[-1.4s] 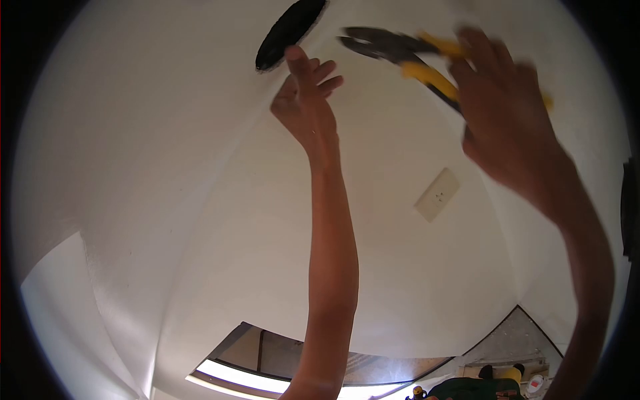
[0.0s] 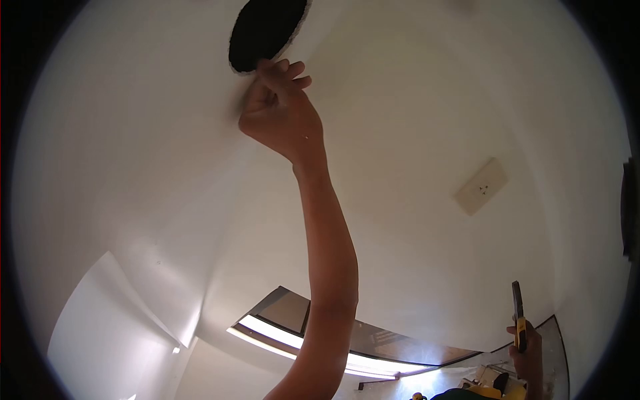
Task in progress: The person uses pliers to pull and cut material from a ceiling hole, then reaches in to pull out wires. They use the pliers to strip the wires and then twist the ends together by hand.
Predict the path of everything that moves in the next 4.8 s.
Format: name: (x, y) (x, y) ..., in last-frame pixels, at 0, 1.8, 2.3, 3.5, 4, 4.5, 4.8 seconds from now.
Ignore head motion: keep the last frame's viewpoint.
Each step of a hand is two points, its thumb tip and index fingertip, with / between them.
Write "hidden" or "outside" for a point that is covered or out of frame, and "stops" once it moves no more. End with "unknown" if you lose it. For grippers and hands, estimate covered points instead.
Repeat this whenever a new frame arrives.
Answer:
yellow-handled pliers: (520, 325) (491, 361) (545, 217) (267, 66) (269, 85) (271, 81) (365, 36)
left hand: (273, 59)/(287, 63) (475, 340)/(469, 339) (525, 204)/(521, 163) (266, 79)/(277, 60) (266, 94)/(271, 81) (268, 93)/(272, 83) (348, 55)/(358, 44)
right hand: (515, 351)/(515, 332) (491, 379)/(496, 374) (566, 259)/(560, 234) (253, 64)/(247, 62) (264, 86)/(254, 83) (272, 75)/(259, 73) (418, 18)/(379, 18)

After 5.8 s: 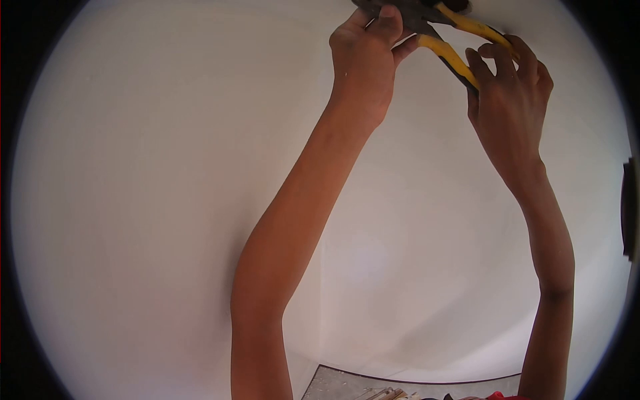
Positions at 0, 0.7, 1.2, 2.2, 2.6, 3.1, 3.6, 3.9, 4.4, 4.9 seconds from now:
yellow-handled pliers: (430, 28) outside hidden hidden hidden hidden hidden hidden hidden hidden

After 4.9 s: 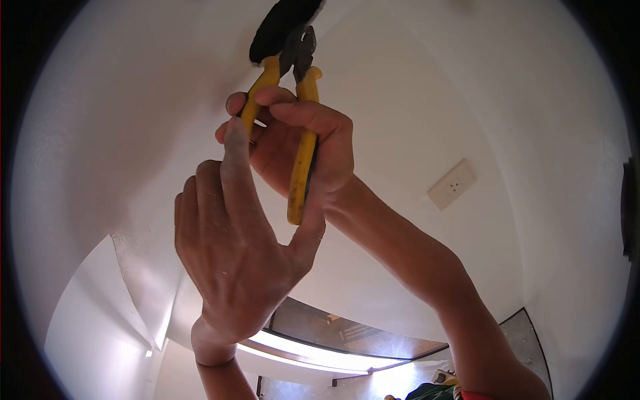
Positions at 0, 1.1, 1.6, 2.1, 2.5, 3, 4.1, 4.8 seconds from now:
yellow-handled pliers: (292, 72) (299, 55) (304, 50) (316, 55) (310, 53) (364, 89) (474, 259) (490, 281)
left hand: (289, 192)/(243, 126) (320, 208)/(229, 111) (320, 197)/(229, 107) (332, 198)/(266, 116) (331, 202)/(247, 106) (340, 229)/(252, 125) (306, 15)/(310, 9) outside
right hand: (285, 109)/(259, 92) (297, 78)/(240, 55) (298, 70)/(251, 58) (311, 87)/(276, 72) (307, 78)/(266, 56) (386, 136)/(319, 119) (467, 275)/(480, 282) (495, 298)/(489, 293)

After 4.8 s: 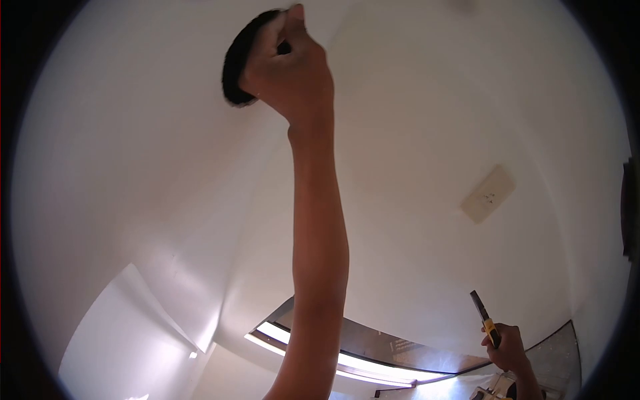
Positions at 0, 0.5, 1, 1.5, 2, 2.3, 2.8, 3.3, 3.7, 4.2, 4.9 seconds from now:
yellow-handled pliers: (488, 324) (460, 313) (463, 362) (449, 326) (416, 254) (376, 185) (288, 85) (286, 91) (284, 95) (287, 98) (353, 136)
left hand: (297, 16)/(285, 19) (422, 306)/(425, 281) (432, 358)/(436, 356) unknown
right hand: (489, 343)/(485, 336) (472, 344)/(462, 312) (467, 386)/(460, 367) unknown

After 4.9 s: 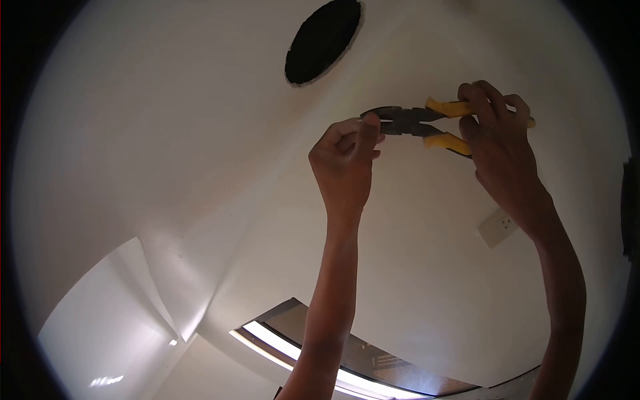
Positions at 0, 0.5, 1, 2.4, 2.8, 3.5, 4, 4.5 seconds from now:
yellow-handled pliers: (432, 123) (445, 149) (425, 127) (387, 76) (465, 231) hidden hidden outside
left hand: (371, 114)/(370, 123) (388, 131)/(389, 146) (368, 125)/(359, 117) (322, 57)/(325, 48) (420, 209)/(418, 220) unknown
right hand: (472, 135)/(471, 126) (484, 162)/(477, 149) (470, 159)/(445, 128) (430, 114)/(410, 95) (491, 243)/(495, 237) unknown

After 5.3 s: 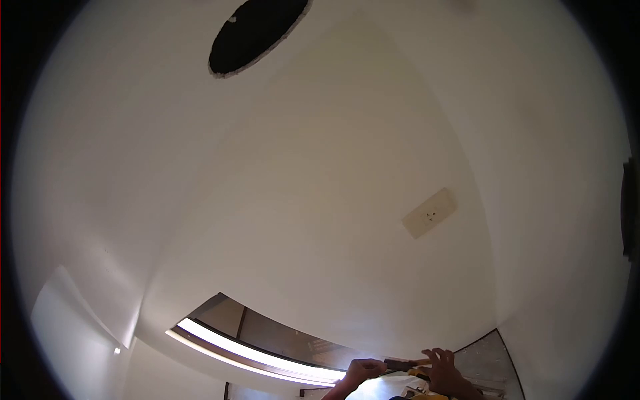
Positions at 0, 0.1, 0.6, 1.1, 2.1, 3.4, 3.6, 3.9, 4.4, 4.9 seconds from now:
yellow-handled pliers: (412, 367) (416, 374) (407, 377) (418, 375) (277, 81) (272, 105) (273, 117) (271, 111) (283, 127) (289, 108)
left hand: (382, 368)/(384, 367) (385, 377)/(387, 377) (387, 384)/(389, 387) (390, 377)/(391, 373) (76, 248)/(52, 216) (96, 241)/(75, 226) (105, 252)/(85, 233) (100, 247)/(79, 233) (111, 247)/(82, 227) (95, 248)/(71, 231)
right hand: (426, 381)/(421, 370) (428, 388)/(421, 377) (425, 388)/(412, 381) (419, 388)/(417, 380) (334, 85)/(278, 89) (304, 155)/(292, 113) (292, 164)/(248, 137) (306, 150)/(293, 107) (316, 147)/(262, 134) (296, 163)/(259, 142)

